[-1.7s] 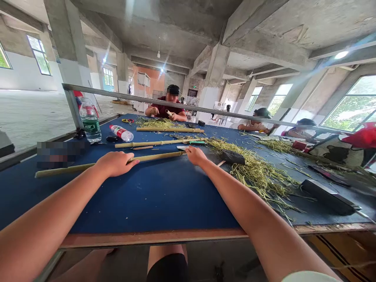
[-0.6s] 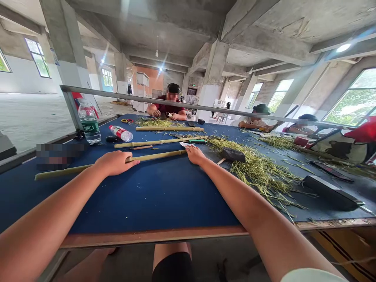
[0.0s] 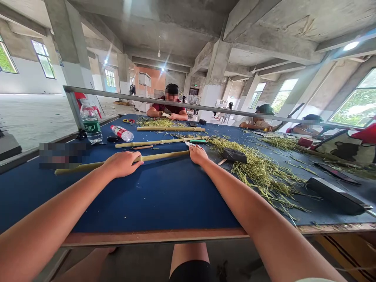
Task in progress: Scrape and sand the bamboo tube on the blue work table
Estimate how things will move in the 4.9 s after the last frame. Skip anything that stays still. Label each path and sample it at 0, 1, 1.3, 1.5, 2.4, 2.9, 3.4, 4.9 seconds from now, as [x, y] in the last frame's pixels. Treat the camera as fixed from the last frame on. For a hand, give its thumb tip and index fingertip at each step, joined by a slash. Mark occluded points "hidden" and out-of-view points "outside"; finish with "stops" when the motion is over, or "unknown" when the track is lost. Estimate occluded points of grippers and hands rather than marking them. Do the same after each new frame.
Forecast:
long green bamboo tube: [130, 161] [142, 160] [142, 159] [144, 157] [149, 158] [150, 155] [151, 157] [155, 161]
white sandpaper sheet: [190, 145] [152, 153] [170, 148] [167, 146] [151, 152] [155, 149] [169, 147] [152, 154]
right hand: [189, 148]/[188, 146] [152, 164]/[147, 155] [171, 153]/[169, 149] [169, 153]/[165, 148] [152, 164]/[146, 157] [159, 158]/[154, 151] [171, 152]/[168, 149] [157, 163]/[151, 156]

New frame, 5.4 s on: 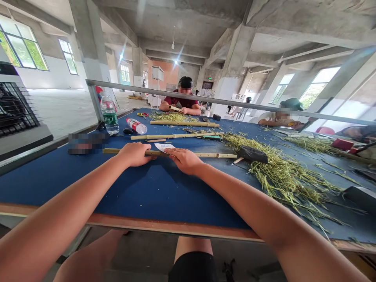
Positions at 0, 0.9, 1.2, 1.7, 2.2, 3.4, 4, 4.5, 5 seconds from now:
white sandpaper sheet: [164, 147] [169, 141] [168, 145] [166, 147] [165, 148] [163, 149] [163, 147] [172, 142] [163, 148]
left hand: [157, 157]/[147, 155] [159, 151]/[153, 147] [159, 154]/[150, 152] [159, 155]/[152, 152] [158, 157]/[149, 155] [157, 154]/[146, 157] [154, 154]/[146, 151] [158, 152]/[149, 149] [157, 158]/[148, 156]
right hand: [171, 157]/[162, 150] [173, 151]/[166, 143] [172, 154]/[165, 146] [172, 153]/[165, 146] [171, 157]/[164, 151] [171, 156]/[164, 150] [170, 157]/[161, 149] [177, 150]/[172, 144] [171, 157]/[164, 149]

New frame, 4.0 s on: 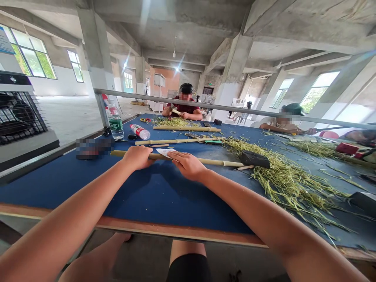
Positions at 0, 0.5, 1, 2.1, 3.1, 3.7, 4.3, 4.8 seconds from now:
long green bamboo tube: [174, 159] [174, 155] [175, 160] [177, 160] [166, 156] [165, 156] [161, 155] [161, 155]
white sandpaper sheet: [166, 152] [175, 147] [167, 152] [169, 155] [177, 149] [170, 150] [187, 148] [194, 146]
left hand: [158, 159]/[150, 156] [162, 157]/[153, 154] [161, 162]/[152, 160] [155, 161]/[153, 159] [144, 159]/[144, 157] [144, 160]/[143, 157] [147, 158]/[141, 157] [153, 158]/[143, 157]
right hand: [173, 162]/[165, 154] [180, 155]/[175, 149] [174, 162]/[167, 154] [174, 163]/[169, 155] [185, 155]/[181, 149] [179, 160]/[171, 152] [192, 154]/[188, 149] [197, 149]/[195, 149]

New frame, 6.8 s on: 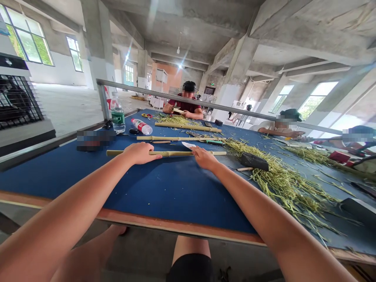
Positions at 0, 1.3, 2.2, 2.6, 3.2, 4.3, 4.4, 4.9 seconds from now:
white sandpaper sheet: [189, 146] [179, 147] [184, 148] [184, 148] [184, 147] [191, 146] [190, 146] [182, 148]
right hand: [192, 152]/[188, 148] [185, 155]/[180, 149] [187, 155]/[183, 149] [186, 156]/[182, 149] [187, 155]/[182, 149] [193, 152]/[189, 148] [192, 153]/[189, 149] [186, 155]/[182, 150]

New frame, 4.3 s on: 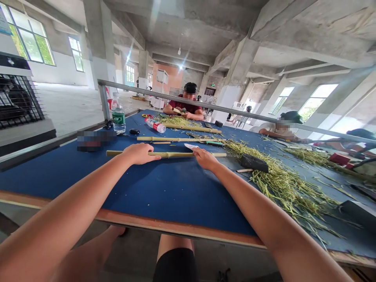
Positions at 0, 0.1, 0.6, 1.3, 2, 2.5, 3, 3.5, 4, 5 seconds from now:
white sandpaper sheet: [191, 146] [190, 147] [182, 148] [181, 148] [196, 146] [189, 147] [180, 147] [188, 146] [209, 146] [172, 148]
right hand: [193, 152]/[189, 149] [192, 153]/[189, 149] [186, 155]/[182, 150] [185, 157]/[180, 150] [197, 151]/[193, 148] [195, 152]/[190, 150] [187, 154]/[182, 149] [192, 152]/[189, 148] [209, 149]/[207, 147] [179, 158]/[174, 150]

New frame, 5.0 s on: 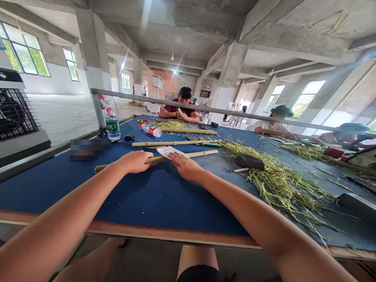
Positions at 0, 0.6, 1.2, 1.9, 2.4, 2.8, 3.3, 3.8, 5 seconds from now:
white sandpaper sheet: [167, 152] [179, 150] [185, 149] [184, 151] [184, 151] [190, 148] [191, 148] [182, 149] [182, 151]
right hand: [174, 162]/[169, 154] [184, 157]/[180, 152] [189, 155]/[186, 151] [185, 159]/[185, 152] [187, 156]/[185, 153] [193, 153]/[190, 151] [193, 153]/[191, 151] [187, 156]/[184, 151] [184, 159]/[182, 152]

